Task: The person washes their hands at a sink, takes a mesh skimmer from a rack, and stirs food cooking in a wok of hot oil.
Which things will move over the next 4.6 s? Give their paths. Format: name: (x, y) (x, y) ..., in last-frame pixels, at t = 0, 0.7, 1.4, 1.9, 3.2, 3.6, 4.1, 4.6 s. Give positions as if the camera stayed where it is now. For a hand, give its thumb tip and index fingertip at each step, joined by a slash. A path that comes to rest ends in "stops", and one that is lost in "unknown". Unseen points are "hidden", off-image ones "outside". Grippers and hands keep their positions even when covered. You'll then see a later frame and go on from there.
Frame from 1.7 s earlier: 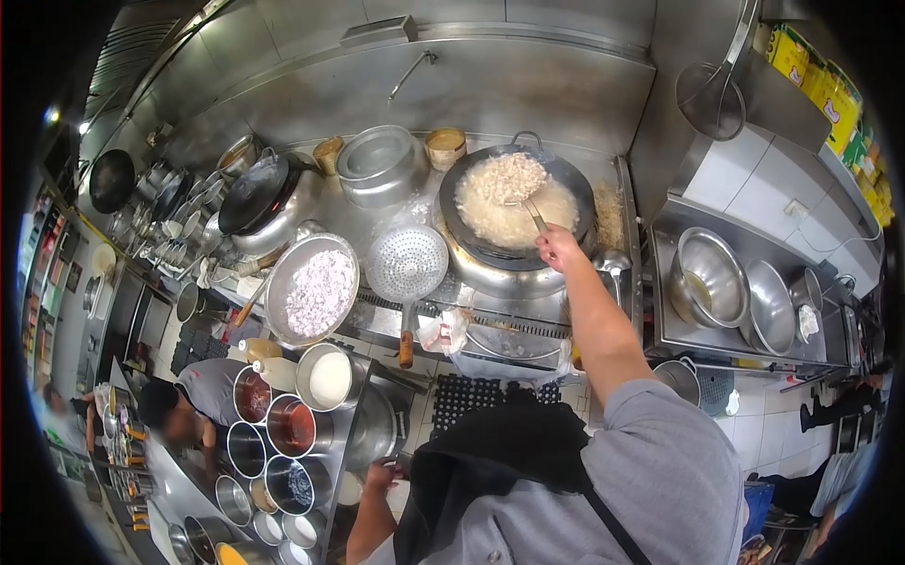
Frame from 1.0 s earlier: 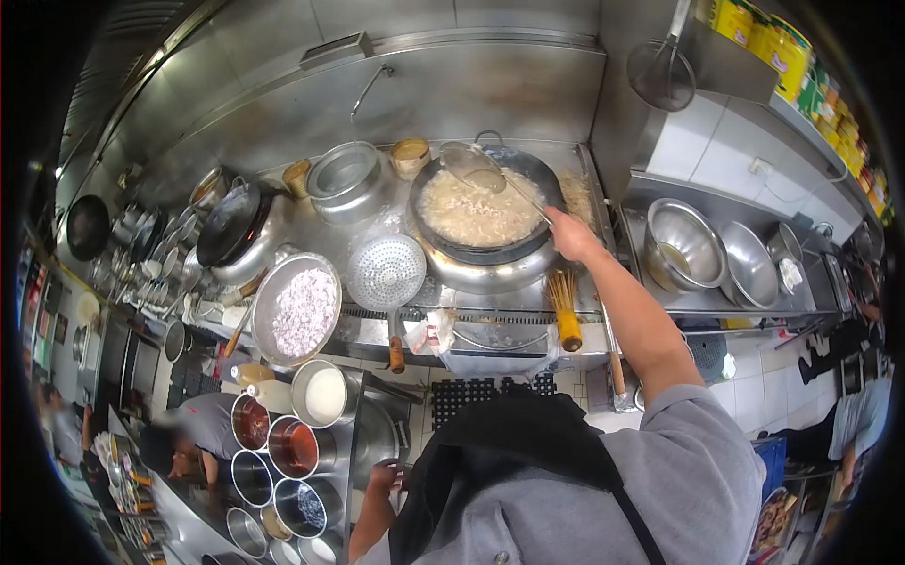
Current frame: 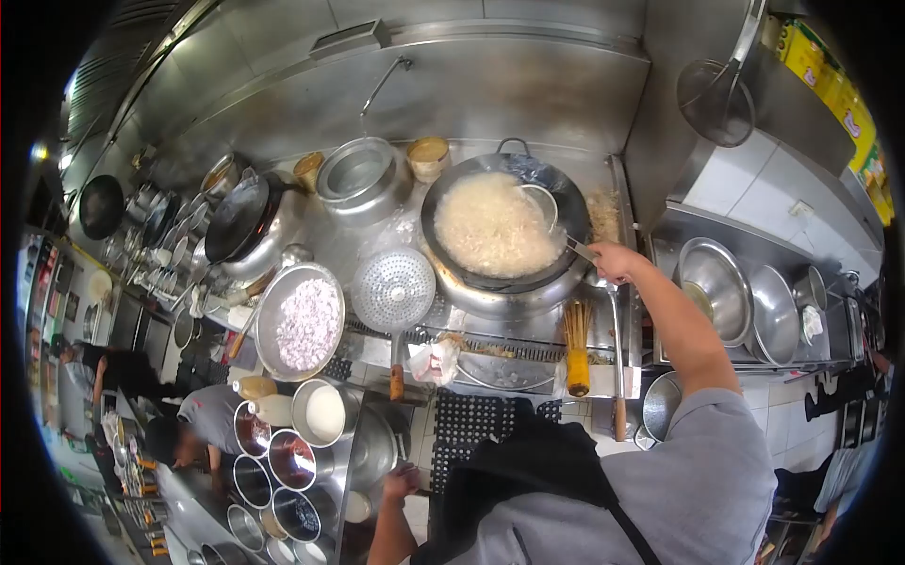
long-handled metal mesh skimmer: (536, 210) (506, 210) (513, 186) (504, 180) (597, 132) (550, 182) (482, 216) (508, 207)
left hand: (409, 474)/(411, 465) (399, 489)/(402, 482) (390, 488)/(394, 478) (398, 472)/(403, 463) (438, 468)/(440, 460) (407, 461)/(413, 453) (395, 507)/(402, 499) (390, 477)/(395, 469)
right hand: (597, 264)/(585, 258) (555, 283)/(550, 277) (579, 279)/(579, 256) (584, 278)/(583, 254) (644, 208)/(636, 181) (608, 239)/(598, 219) (525, 273)/(521, 262) (548, 288)/(549, 271)

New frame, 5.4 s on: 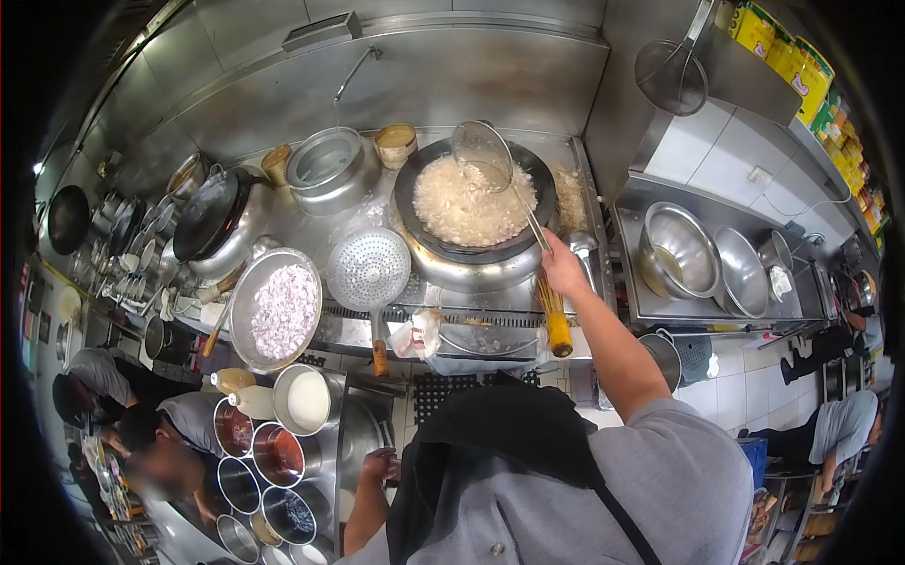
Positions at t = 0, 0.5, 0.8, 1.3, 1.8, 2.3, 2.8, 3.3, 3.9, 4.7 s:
long-handled metal mesh skimmer: (485, 158) (495, 154) (519, 135) (567, 144) (529, 139) (475, 194) (464, 179) (470, 170) (460, 166) (562, 152)
left hand: (389, 457)/(395, 449) (406, 460)/(410, 453) (419, 458)/(423, 451) (426, 458)/(431, 450) (412, 463)/(416, 457) (396, 474)/(400, 468) (382, 476)/(385, 466) (393, 470)/(399, 462) (405, 467)/(410, 458) (446, 481)/(448, 469)
right hand: (547, 253)/(545, 231) (550, 240)/(547, 220) (567, 217)/(564, 200) (589, 193)/(590, 180) (585, 198)/(577, 175) (523, 228)/(515, 220) (514, 243)/(508, 232) (541, 258)/(535, 236) (539, 262)/(531, 239) (590, 194)/(586, 182)

